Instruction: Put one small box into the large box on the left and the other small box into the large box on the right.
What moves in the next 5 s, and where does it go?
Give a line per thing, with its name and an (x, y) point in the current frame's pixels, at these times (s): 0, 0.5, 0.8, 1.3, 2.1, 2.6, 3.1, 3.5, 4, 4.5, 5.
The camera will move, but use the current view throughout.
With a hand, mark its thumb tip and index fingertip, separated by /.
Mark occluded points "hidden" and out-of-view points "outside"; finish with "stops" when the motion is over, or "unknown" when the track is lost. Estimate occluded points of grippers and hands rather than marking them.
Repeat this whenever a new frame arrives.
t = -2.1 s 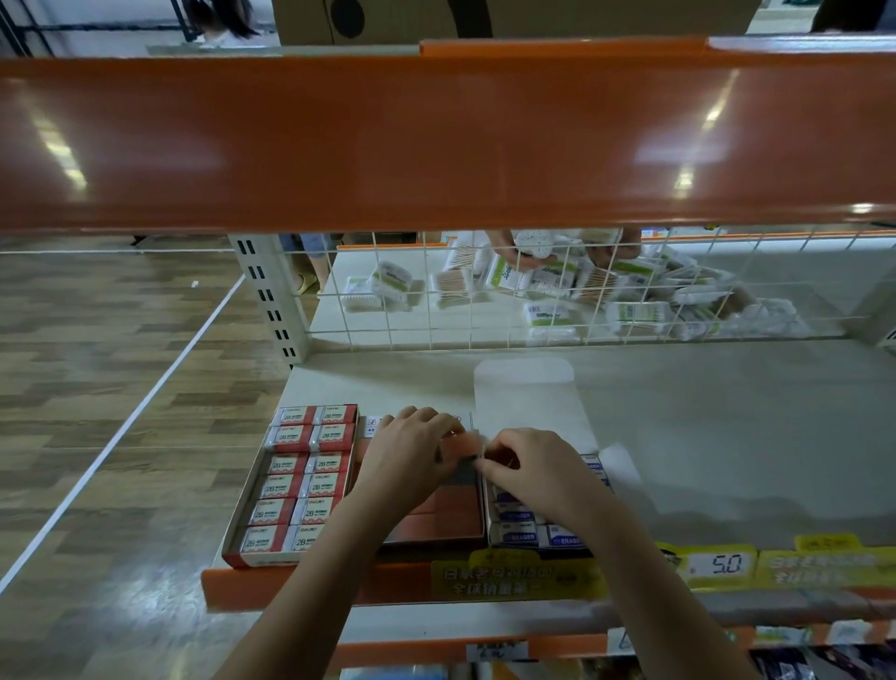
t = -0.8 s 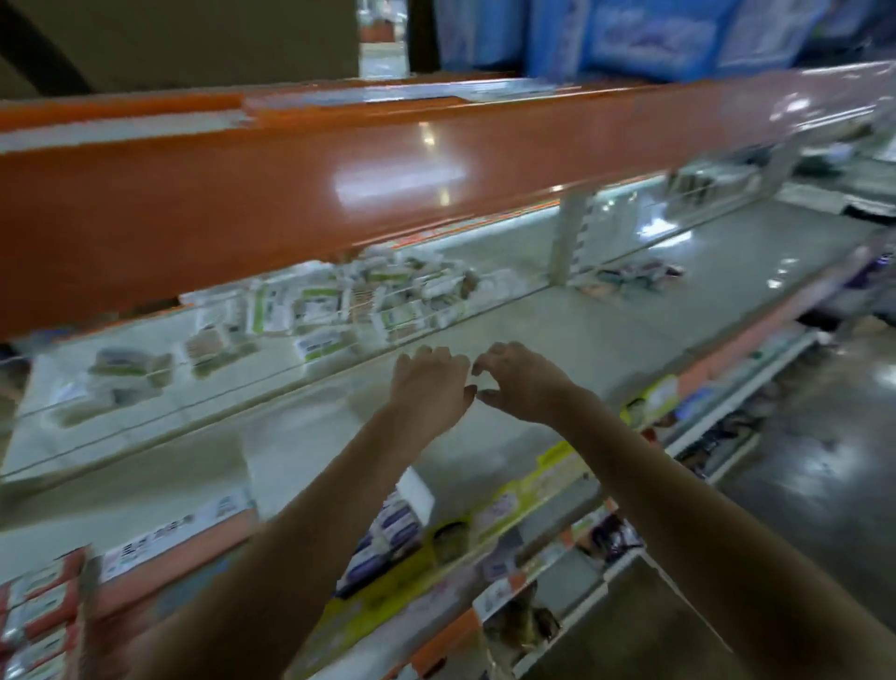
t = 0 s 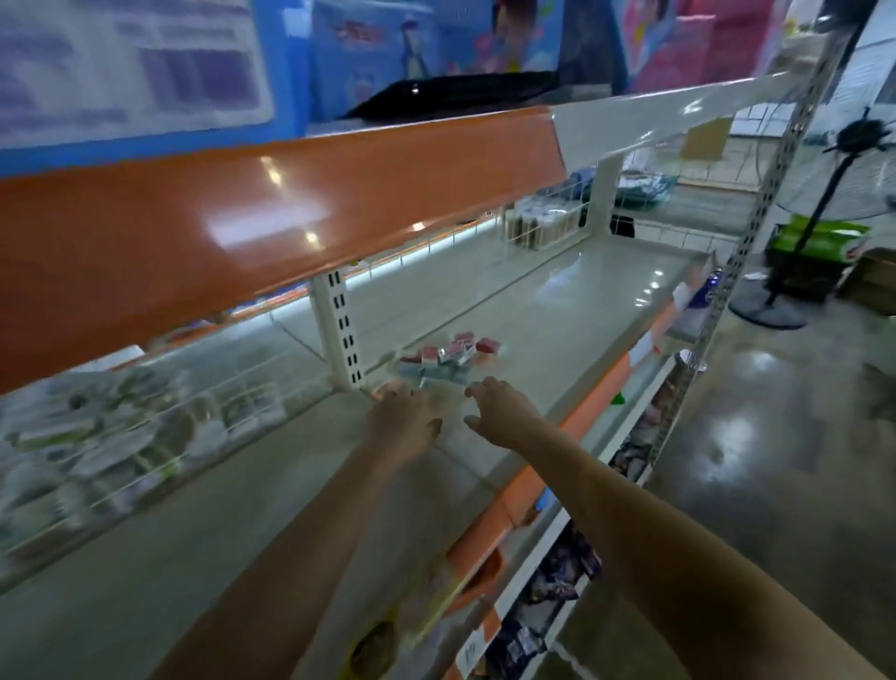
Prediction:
light blue eraser: hidden (426, 383) (429, 383) (431, 408) outside hidden hidden hidden hidden hidden hidden
light blue eraser: hidden hidden hidden (475, 385) outside outside hidden hidden hidden hidden hidden
left hand: (437, 420)/(422, 397) (430, 381)/(408, 381) (434, 388)/(414, 381) (438, 408)/(420, 395) outside unknown
right hand: (465, 413)/(469, 386) (458, 373)/(456, 353) (466, 371)/(456, 355) (478, 385)/(470, 378) outside/(165, 669) outside unknown

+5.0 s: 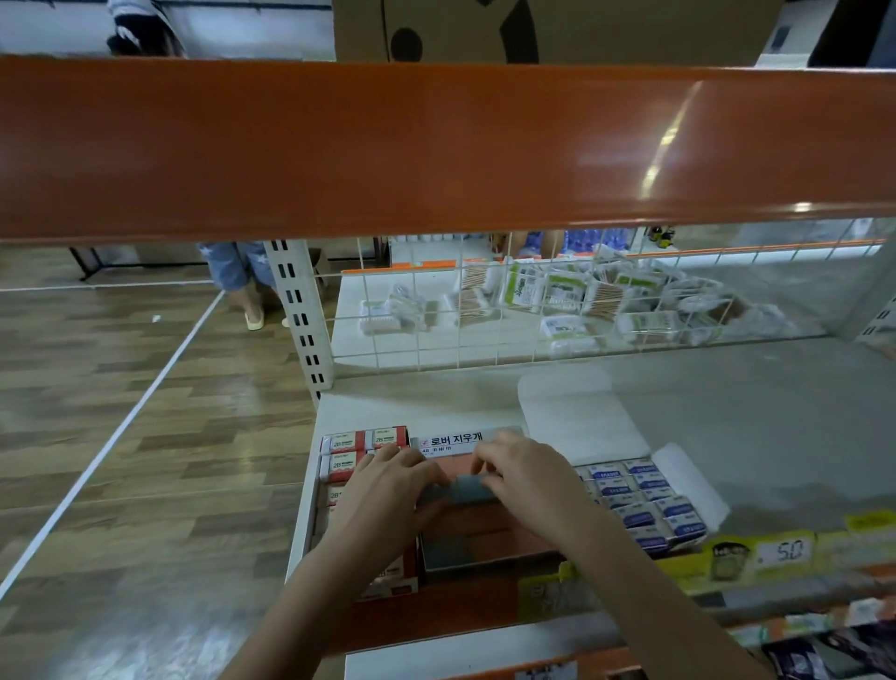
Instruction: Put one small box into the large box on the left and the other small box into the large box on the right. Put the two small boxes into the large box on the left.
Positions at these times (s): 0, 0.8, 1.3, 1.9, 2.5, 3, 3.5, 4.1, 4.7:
small red and white box: outside outside outside outside outside outside outside outside (891, 460)
left hand: (454, 486)/(459, 461) (459, 471)/(459, 458) (684, 395)/(670, 373) outside outside outside outside outside (872, 483)/outside
right hand: (472, 460)/(466, 456) (473, 472)/(469, 456) (692, 395)/(691, 378) outside outside outside outside outside outside

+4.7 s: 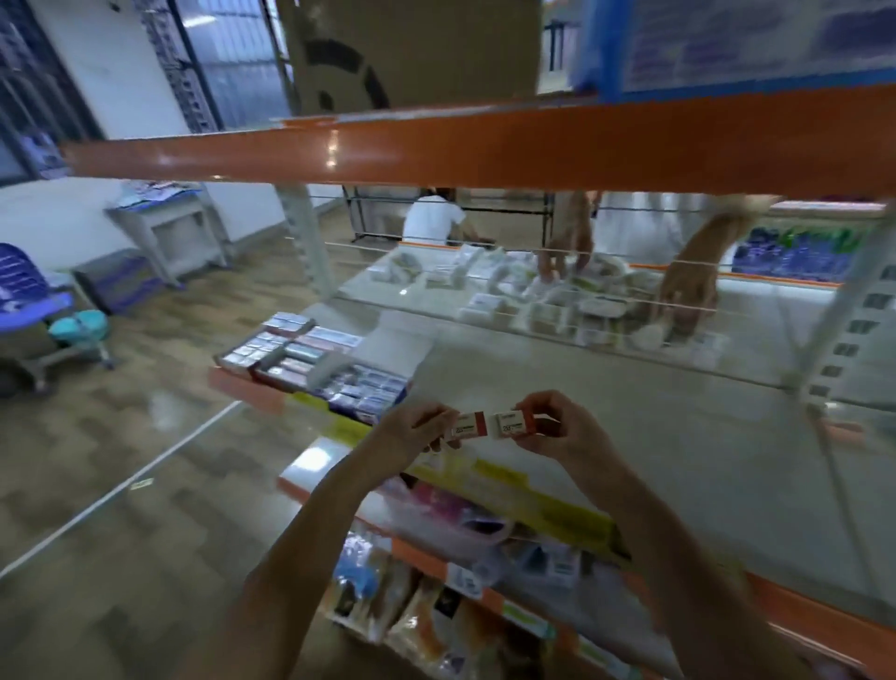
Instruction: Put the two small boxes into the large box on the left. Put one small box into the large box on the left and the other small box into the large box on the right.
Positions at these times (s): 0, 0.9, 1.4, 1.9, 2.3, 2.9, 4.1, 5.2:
small red and white box: (468, 425) (269, 333) (265, 335) (263, 331) (262, 329) (260, 327) hidden hidden
small red and white box: (512, 422) (288, 318) (273, 314) (267, 324) (270, 327) (274, 332) hidden hidden
left hand: (454, 413)/(461, 430) (260, 328)/(265, 333) (260, 329)/(267, 329) (261, 323)/(269, 322) (260, 327)/(273, 321) (259, 320)/(274, 318) (623, 516)/(643, 488) outside
right hand: (519, 444)/(520, 416) (287, 327)/(287, 307) (271, 320)/(274, 305) (268, 331)/(270, 315) (272, 334)/(273, 318) (272, 325)/(285, 317) (651, 558)/(702, 550) outside

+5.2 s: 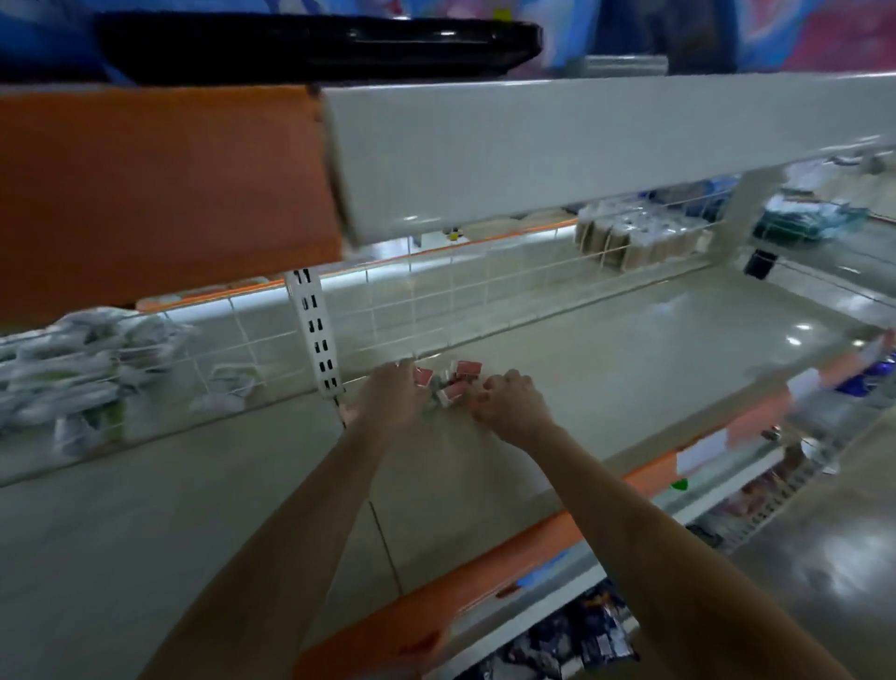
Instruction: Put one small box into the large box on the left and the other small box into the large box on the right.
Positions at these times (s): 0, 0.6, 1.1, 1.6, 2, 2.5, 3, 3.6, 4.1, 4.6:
small red and white box: (421, 376) (428, 409) (417, 462) (302, 540) outside outside hidden outside outside hidden
pink eraser: (477, 398) (492, 417) (466, 455) (349, 530) outside outside hidden outside outside outside
left hand: (427, 381)/(411, 360) (414, 410)/(416, 408) (386, 452)/(405, 471) (262, 539)/(285, 552) outside unknown
right hand: (474, 403)/(485, 393) (489, 429)/(485, 406) (461, 471)/(459, 444) (350, 526)/(350, 531) outside outside outside outside outside outside

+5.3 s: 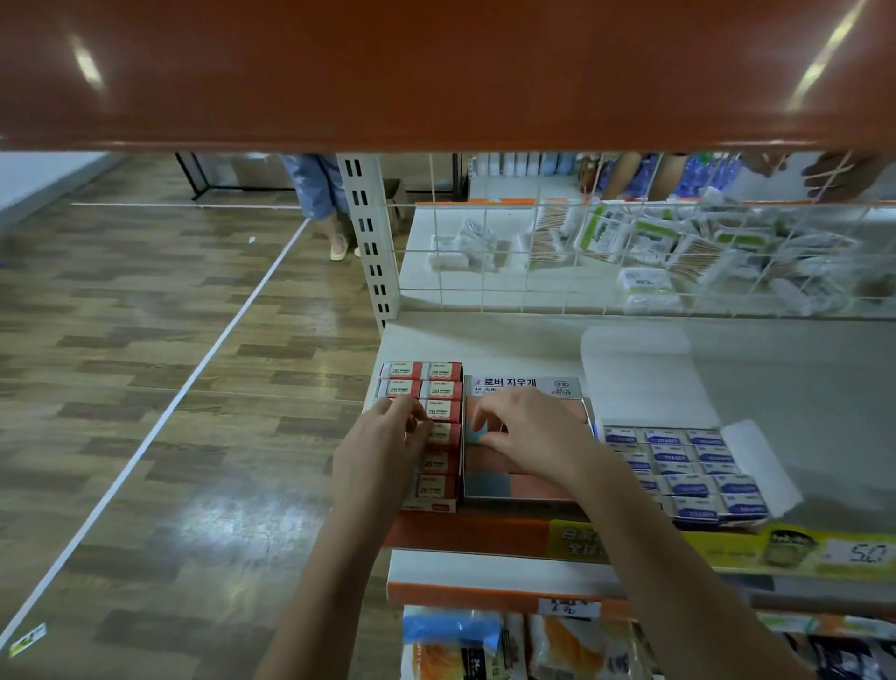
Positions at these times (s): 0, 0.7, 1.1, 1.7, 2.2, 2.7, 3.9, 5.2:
pink eraser: outside outside outside outside outside outside outside (586, 552)
small red and white box: outside outside outside outside outside outside outside (663, 497)
left hand: (431, 414)/(422, 410) (465, 402)/(456, 379) (795, 385)/(780, 340) outside outside outside outside (571, 545)/(594, 540)
right hand: (474, 429)/(469, 423) (486, 401)/(486, 395) (786, 389)/(784, 349) outside outside outside outside (676, 473)/(681, 480)

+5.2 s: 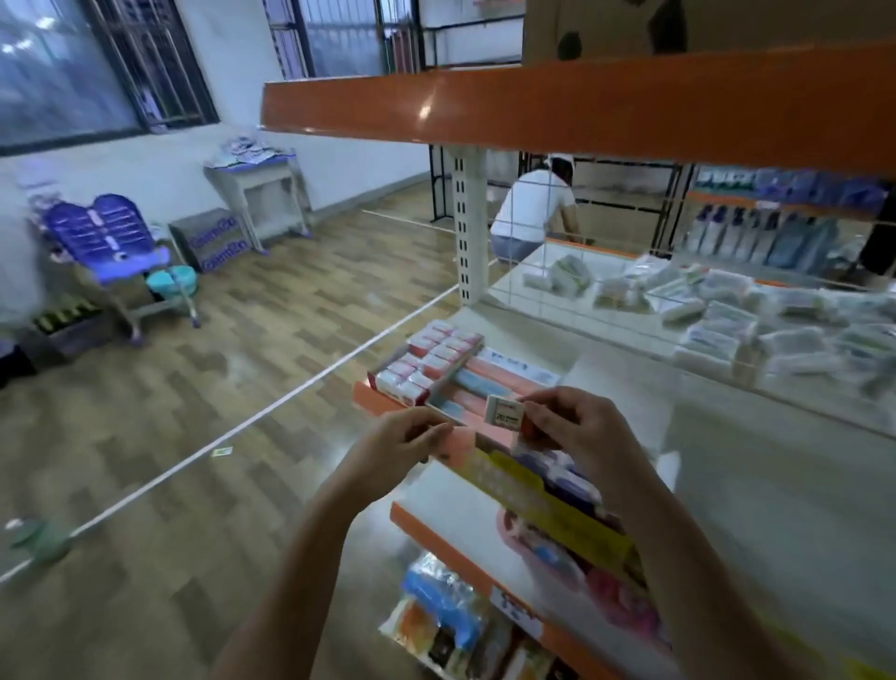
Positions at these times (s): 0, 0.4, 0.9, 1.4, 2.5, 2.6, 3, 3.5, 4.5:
pink eraser: (456, 443) (408, 347) (398, 330) (405, 337) (479, 400) (481, 403) (485, 407) (477, 405) hidden
small red and white box: (505, 414) (435, 341) (401, 343) (400, 348) hidden hidden hidden hidden hidden
left hand: (445, 427)/(459, 431) (396, 330)/(403, 335) (382, 313)/(386, 313) (389, 318)/(390, 319) (465, 375)/(474, 375) (468, 375)/(479, 374) (471, 385)/(495, 383) (459, 381)/(485, 377) outside
right hand: (525, 406)/(518, 404) (449, 341)/(444, 336) (413, 328)/(415, 331) (396, 346)/(412, 339) (477, 390)/(490, 381) (474, 390)/(486, 381) (475, 389)/(490, 375) (470, 386)/(485, 375) outside

